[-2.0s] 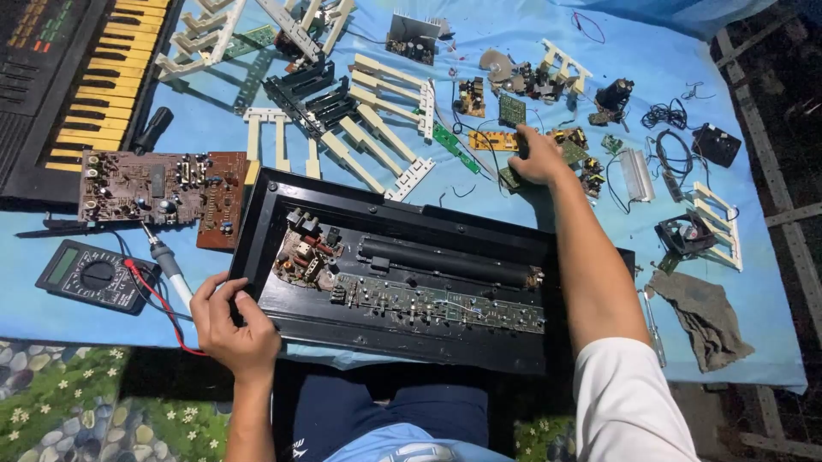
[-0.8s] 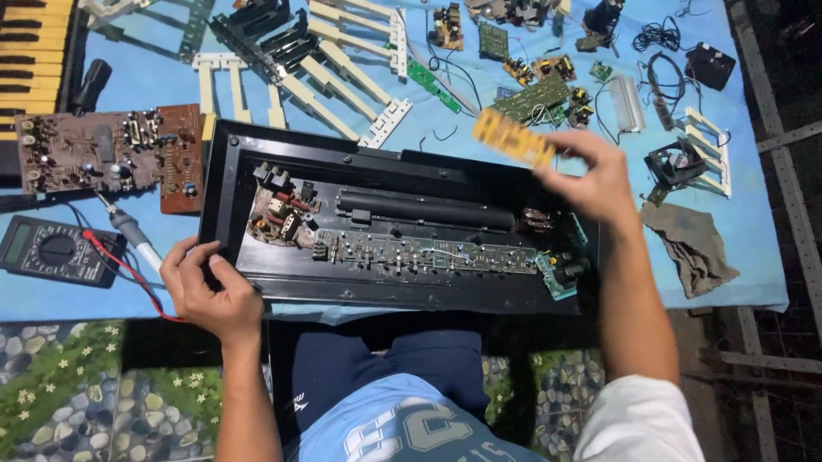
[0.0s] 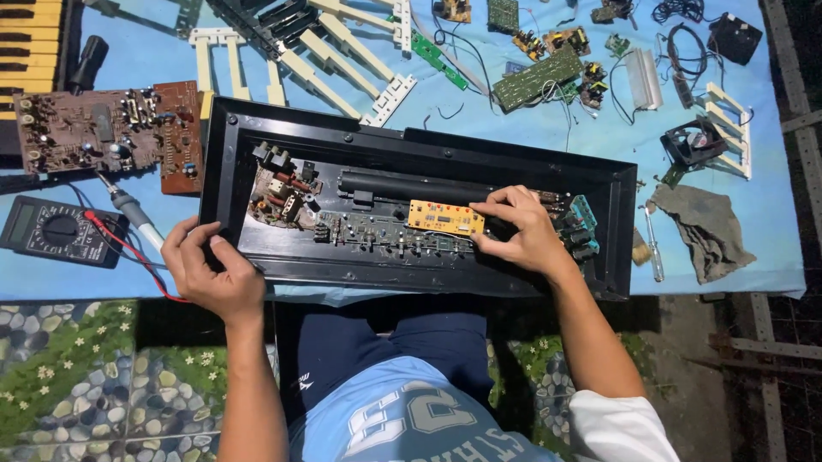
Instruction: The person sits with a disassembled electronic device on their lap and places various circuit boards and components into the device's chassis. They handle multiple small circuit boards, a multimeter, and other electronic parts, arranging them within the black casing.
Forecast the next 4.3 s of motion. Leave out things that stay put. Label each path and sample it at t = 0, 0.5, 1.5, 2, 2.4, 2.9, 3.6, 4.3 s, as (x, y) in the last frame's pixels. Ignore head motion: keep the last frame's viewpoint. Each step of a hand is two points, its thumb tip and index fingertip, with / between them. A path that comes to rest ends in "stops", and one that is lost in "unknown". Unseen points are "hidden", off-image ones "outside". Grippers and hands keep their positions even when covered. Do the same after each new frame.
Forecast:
yellow circuit board: (446, 218) (443, 213) (280, 262) (275, 252) (277, 248) (280, 248) stops
left hand: (213, 235)/(219, 227) (210, 235)/(216, 227) (177, 247)/(180, 223) (184, 244)/(181, 223) (184, 244)/(183, 222) (199, 238)/(197, 218) (206, 237)/(201, 217) (195, 240)/(190, 219)
right hand: (474, 236)/(475, 210) (470, 239)/(474, 207) (319, 277)/(320, 255) (311, 268)/(314, 249) (310, 267)/(313, 247) (314, 262)/(313, 249) (315, 263)/(319, 254) (320, 260)/(319, 257)

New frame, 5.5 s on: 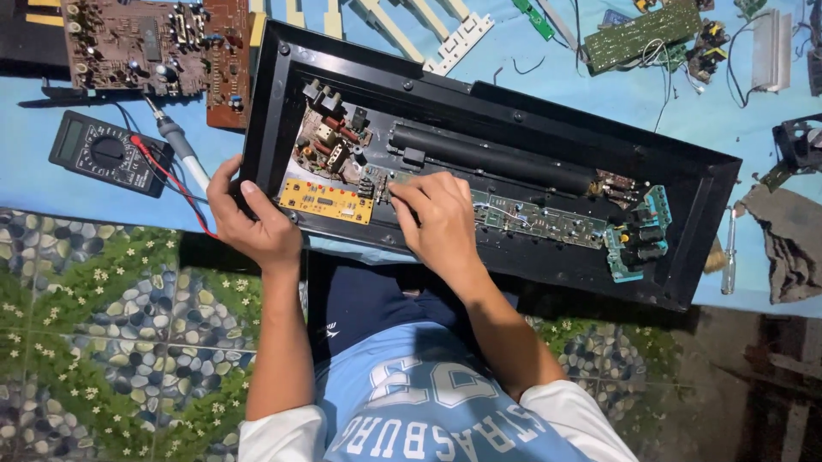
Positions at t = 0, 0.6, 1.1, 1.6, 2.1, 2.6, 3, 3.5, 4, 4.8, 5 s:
black device chassis: (485, 175) (482, 174) (485, 174) (481, 174) (480, 177) (478, 174) (475, 173) (478, 174) (491, 175) (480, 194) (487, 197)
left hand: (240, 182)/(234, 160) (239, 183)/(235, 161) (243, 182)/(240, 163) (241, 183)/(243, 165) (242, 185)/(244, 166) (243, 189)/(258, 171) (236, 191)/(249, 167) (231, 193)/(246, 167) (243, 189)/(248, 164) (256, 196)/(247, 171) (256, 194)/(250, 172)
right hand: (394, 199)/(392, 191) (377, 222)/(374, 207) (395, 207)/(379, 206) (372, 227)/(366, 218) (362, 242)/(358, 226) (359, 243)/(353, 216) (357, 241)/(347, 220) (356, 234)/(351, 211) (361, 221)/(351, 213) (707, 226)/(719, 210) (789, 182)/(802, 160)

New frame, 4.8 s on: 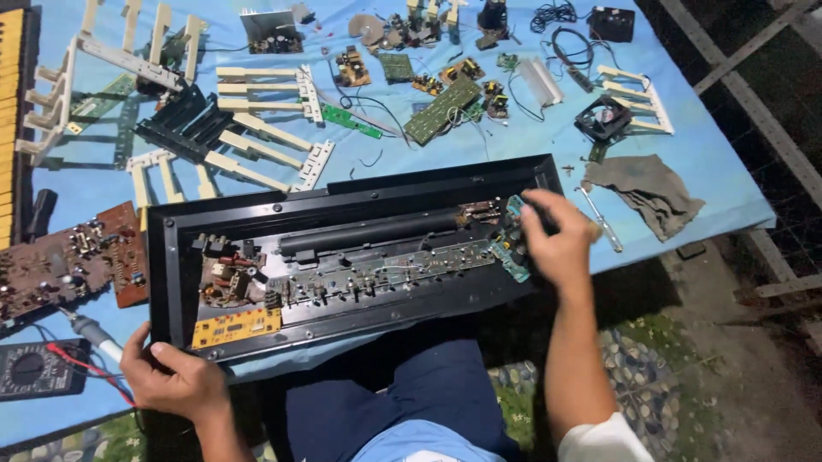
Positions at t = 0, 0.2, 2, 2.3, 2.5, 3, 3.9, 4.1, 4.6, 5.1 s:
long green and brown circuit board: (443, 109) (443, 109) (434, 106) (441, 85) (463, 50) (472, 53) (518, 96) (500, 80) stops
right hand: (527, 208)/(527, 194) (566, 156)/(565, 139) (449, 127)/(426, 99) (456, 102)/(440, 77) (469, 62)/(470, 59) (478, 63)/(506, 67) (529, 100)/(551, 87) (469, 104)/(468, 91) (387, 143)/(392, 133) (456, 53)/(451, 55)

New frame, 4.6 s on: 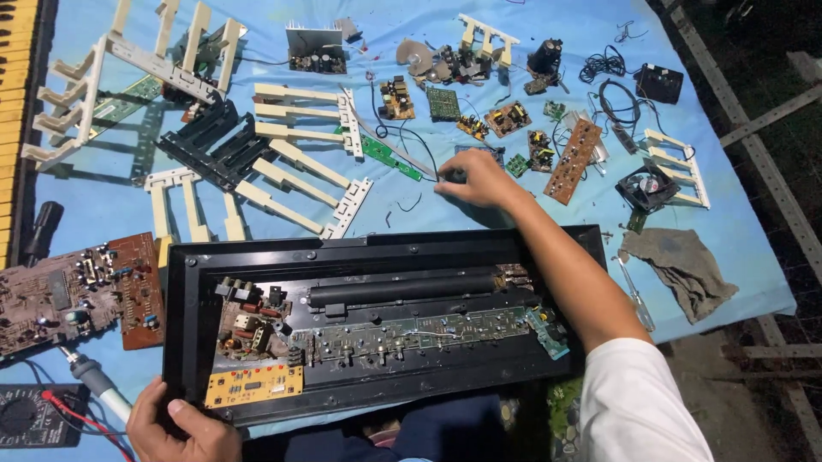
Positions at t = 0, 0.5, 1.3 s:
right hand: (434, 188)/(439, 177) (525, 110)/(517, 111) (547, 160)/(562, 184)

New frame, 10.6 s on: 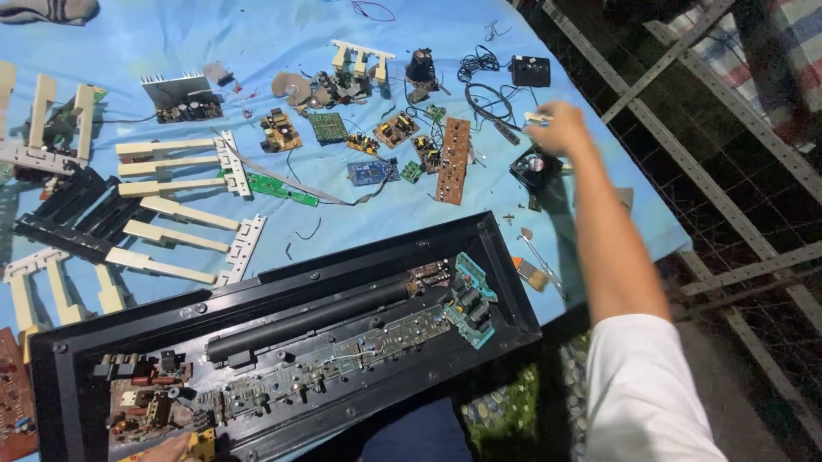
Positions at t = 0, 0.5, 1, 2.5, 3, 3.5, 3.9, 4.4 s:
black device chassis: hidden hidden (302, 372) (286, 360) stops
thin black wire: hidden hidden (546, 63) (385, 364) (367, 375) (394, 408) (401, 418) (394, 442)
right hand: (531, 130)/(537, 115) (481, 134)/(478, 123) (551, 47)/(548, 45) (410, 350)/(406, 340) (397, 368)/(391, 350) (402, 385)/(396, 384) (399, 417)/(398, 420) (397, 452)/(398, 457)

